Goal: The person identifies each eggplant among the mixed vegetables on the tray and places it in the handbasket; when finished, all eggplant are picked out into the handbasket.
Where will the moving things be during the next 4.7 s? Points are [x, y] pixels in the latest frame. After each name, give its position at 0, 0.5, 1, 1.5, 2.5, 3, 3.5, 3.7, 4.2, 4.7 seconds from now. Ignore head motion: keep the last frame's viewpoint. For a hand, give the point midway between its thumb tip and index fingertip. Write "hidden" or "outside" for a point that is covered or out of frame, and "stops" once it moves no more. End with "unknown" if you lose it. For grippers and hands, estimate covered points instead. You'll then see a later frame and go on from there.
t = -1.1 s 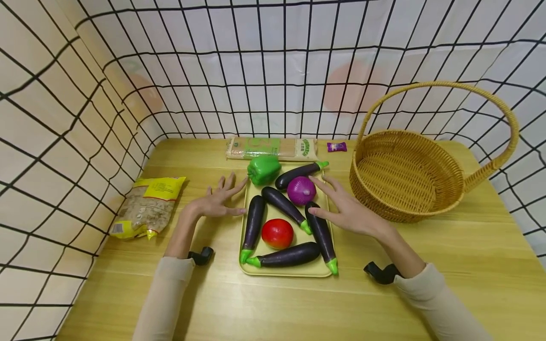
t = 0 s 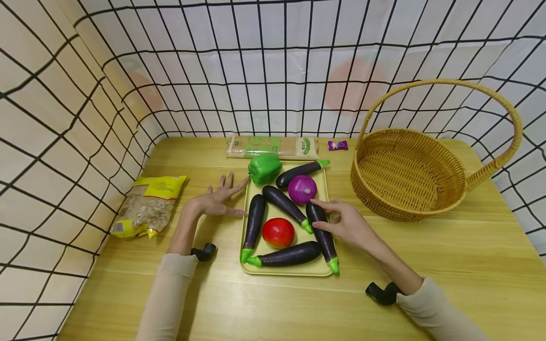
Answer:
dark purple eggplant: [322, 234] [323, 234] [349, 197] [396, 152] [403, 169] [405, 167] [405, 167] [403, 168] [378, 176] [378, 176]
right hand: [316, 212] [316, 210] [341, 173] [385, 132] [392, 153] [394, 150] [393, 151] [391, 149] [375, 148] [321, 198]

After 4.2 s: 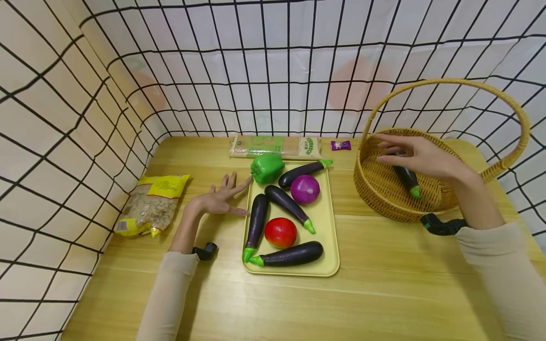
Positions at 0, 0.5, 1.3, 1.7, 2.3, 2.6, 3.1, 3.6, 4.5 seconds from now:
dark purple eggplant: [289, 207] [289, 207] [289, 207] [287, 207] [287, 208] [291, 210] [315, 185] [358, 157] [412, 157]
right hand: [379, 148] [324, 198] [296, 205] [295, 205] [294, 206] [298, 207] [325, 185] [370, 156] [425, 151]

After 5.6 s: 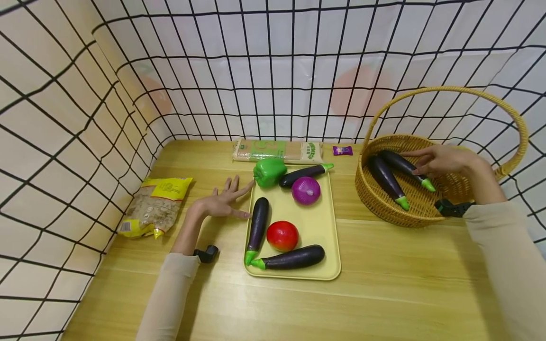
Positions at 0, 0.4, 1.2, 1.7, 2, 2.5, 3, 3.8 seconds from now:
dark purple eggplant: [304, 174] [304, 174] [304, 174] [304, 174] [304, 174] [303, 174] [305, 174] [351, 150]
right hand: [409, 161] [406, 164] [391, 157] [326, 156] [305, 165] [298, 174] [300, 174] [339, 144]

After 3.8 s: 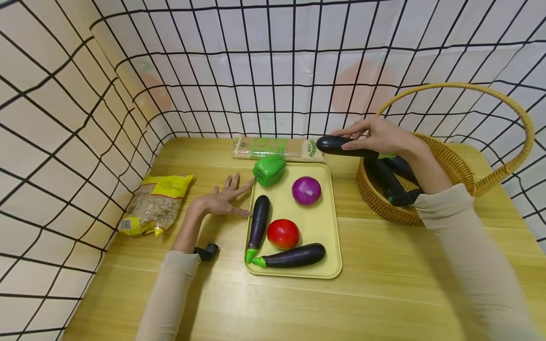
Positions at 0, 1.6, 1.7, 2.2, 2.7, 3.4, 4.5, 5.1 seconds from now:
dark purple eggplant: [352, 148] [424, 157] [421, 160] [412, 164] stops
right hand: [340, 142] [413, 147] [411, 150] [405, 154] [403, 156] [396, 154] [305, 257] [304, 257]

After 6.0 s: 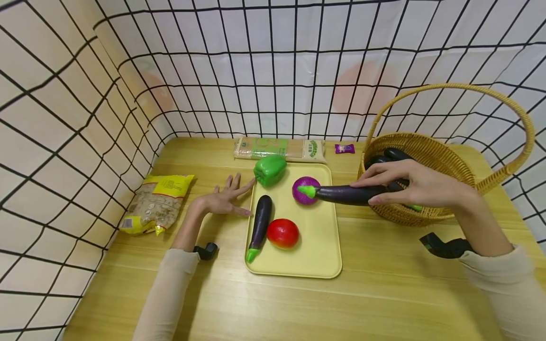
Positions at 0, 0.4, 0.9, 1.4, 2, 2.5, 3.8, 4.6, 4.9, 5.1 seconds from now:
dark purple eggplant: [346, 194] [379, 162] [406, 159] [418, 155] [415, 162] [413, 165] stops
right hand: [366, 195] [399, 162] [417, 157] [426, 151] [426, 160] [418, 160] [316, 187] [258, 227] [261, 229] [259, 231]

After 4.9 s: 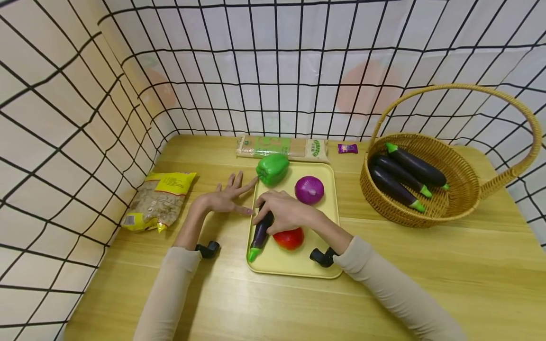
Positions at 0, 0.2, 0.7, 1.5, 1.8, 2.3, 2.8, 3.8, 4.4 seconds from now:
dark purple eggplant: [262, 227] [261, 228] [263, 230] [261, 222] [263, 207] [318, 170] [390, 156] [404, 172] [405, 178]
right hand: [264, 228] [262, 231] [264, 233] [263, 223] [266, 209] [321, 171] [394, 155] [403, 164] [399, 167]

